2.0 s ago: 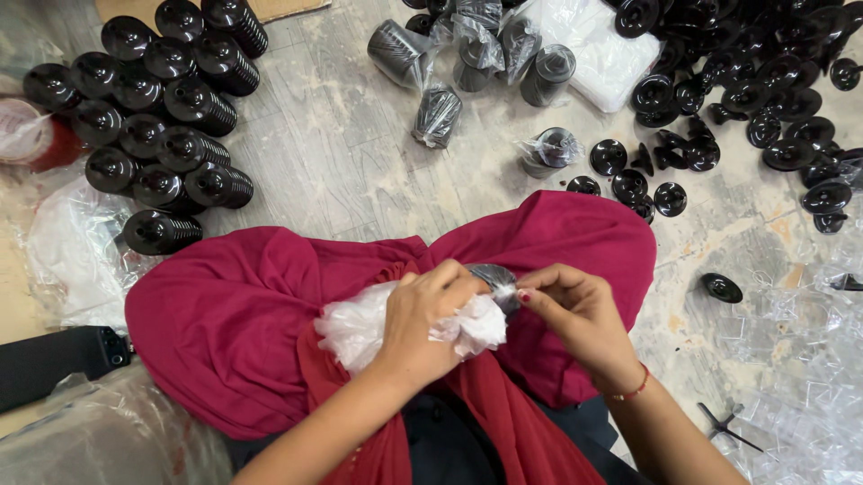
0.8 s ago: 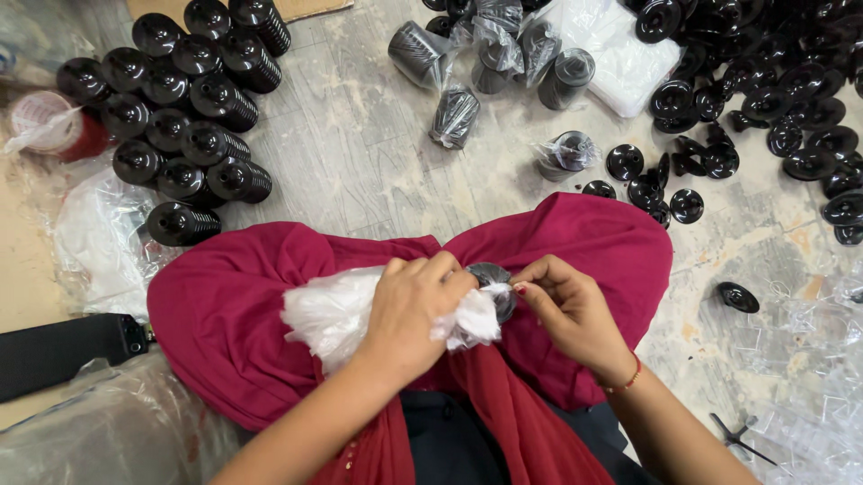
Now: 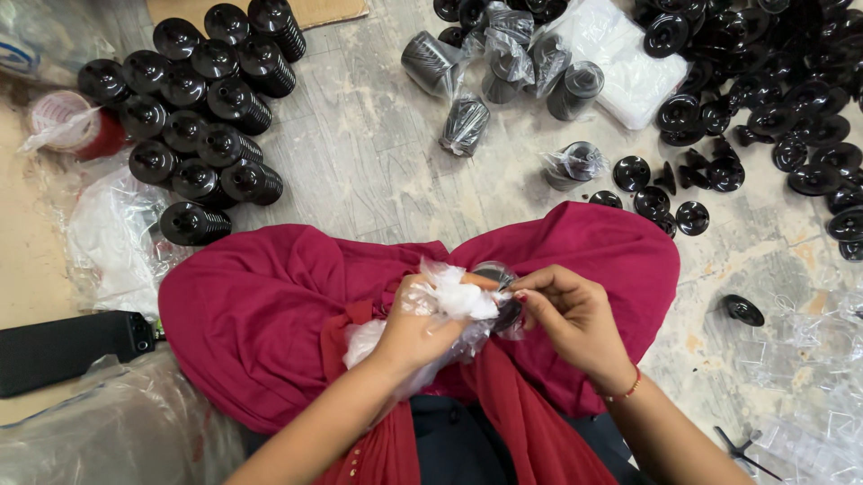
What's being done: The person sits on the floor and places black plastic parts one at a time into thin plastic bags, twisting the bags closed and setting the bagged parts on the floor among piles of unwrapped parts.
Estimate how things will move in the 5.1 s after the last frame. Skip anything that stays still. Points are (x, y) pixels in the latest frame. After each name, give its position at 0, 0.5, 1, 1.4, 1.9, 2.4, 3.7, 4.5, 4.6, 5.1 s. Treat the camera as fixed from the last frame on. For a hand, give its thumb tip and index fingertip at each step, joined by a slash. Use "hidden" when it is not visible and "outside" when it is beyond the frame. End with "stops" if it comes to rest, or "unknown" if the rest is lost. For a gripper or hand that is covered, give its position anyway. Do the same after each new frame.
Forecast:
bunch of thin white plastic bags: (421, 323) (398, 314) (419, 319) (456, 324) (455, 316) (452, 316) (461, 318) (450, 336) stops
bagged stack of black plastic discs: (499, 299) (498, 280) (497, 284) (547, 323) (546, 307) (536, 307) (541, 320) (521, 336) (522, 336) (524, 344)
left hand: (471, 317)/(493, 292) (483, 318)/(477, 285) (470, 328)/(484, 303) (505, 330)/(518, 317) (514, 325)/(520, 300) (506, 315)/(514, 301) (490, 328)/(516, 308) (510, 322)/(522, 307) (510, 318)/(522, 304) (509, 322)/(519, 315)
right hand: (527, 294)/(515, 290) (538, 276)/(539, 275) (522, 277)/(524, 265) (561, 280)/(563, 263) (548, 296)/(547, 272) (544, 295)/(545, 285) (562, 293)/(560, 295) (540, 310)/(537, 307) (541, 307)/(538, 303) (531, 313)/(511, 293)

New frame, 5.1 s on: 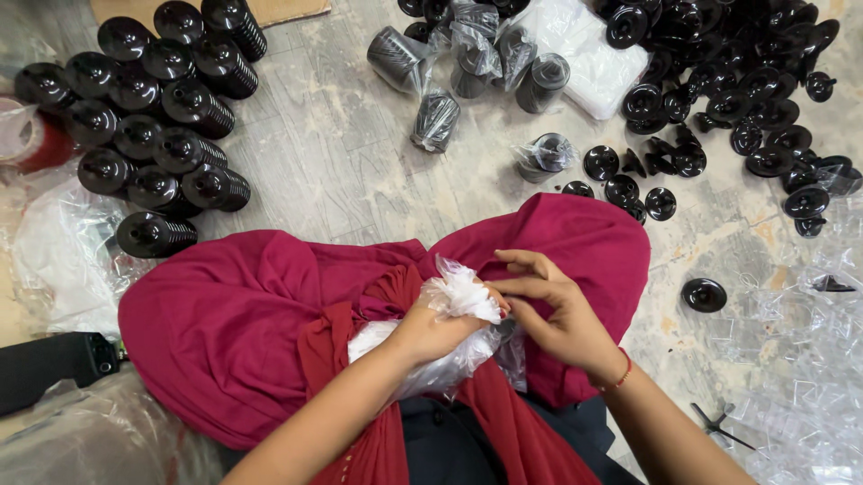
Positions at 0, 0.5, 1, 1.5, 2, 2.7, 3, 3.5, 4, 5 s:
bunch of thin white plastic bags: (431, 334) (429, 328) (421, 331) (371, 322) (430, 325) (426, 338) (427, 336) (427, 323) (424, 331) (393, 331)
bagged stack of black plastic discs: (507, 337) (492, 331) (497, 333) (493, 310) (499, 334) (498, 347) (498, 346) (491, 338) (490, 332) (478, 307)
left hand: (492, 316)/(500, 309) (492, 315)/(497, 308) (482, 312)/(489, 304) (459, 313)/(460, 304) (478, 303)/(485, 299) (487, 325)/(491, 317) (479, 323)/(490, 314) (473, 306)/(478, 296) (478, 311)/(485, 296) (471, 317)/(468, 315)
right hand: (512, 306)/(491, 287) (510, 310)/(507, 296) (500, 325)/(487, 294) (513, 309)/(508, 301) (514, 314)/(509, 304) (507, 315)/(491, 294) (506, 321)/(500, 308) (496, 325)/(500, 315) (492, 326)/(490, 307) (496, 308)/(493, 302)

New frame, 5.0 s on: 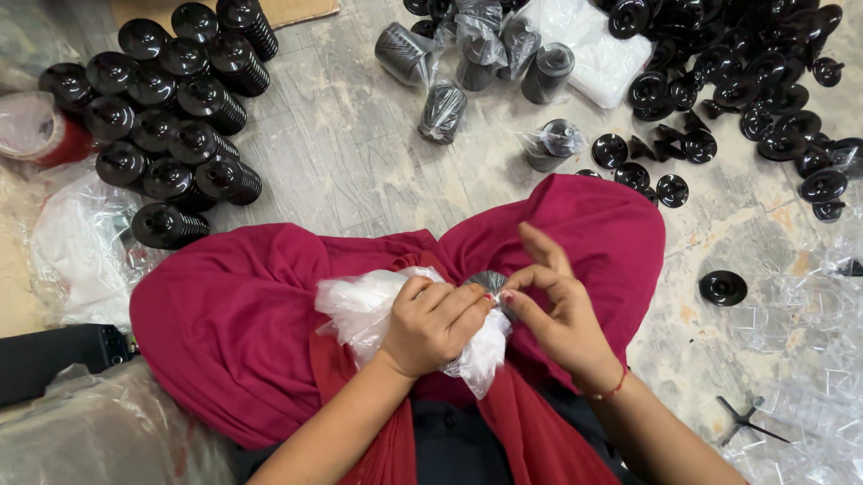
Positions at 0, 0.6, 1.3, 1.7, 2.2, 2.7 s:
bunch of thin white plastic bags: (405, 321) (405, 278) (381, 254) (412, 244) (414, 250) (385, 236)
bagged stack of black plastic discs: (491, 294) (453, 12) (362, 21) stops
stack of glossy black plastic discs: (239, 65) (239, 65) (239, 65) (239, 65) (265, 81) (391, 175)
left hand: (484, 305)/(481, 303) (395, 224)/(395, 207) (355, 193)/(354, 179) (390, 177)/(394, 180) (394, 181)/(399, 184) (364, 169)/(366, 172)
right hand: (509, 297)/(506, 292) (438, 289)/(439, 202) (403, 220)/(396, 188) (315, 114)/(294, 65) (303, 114)/(275, 74) (414, 197)/(394, 159)

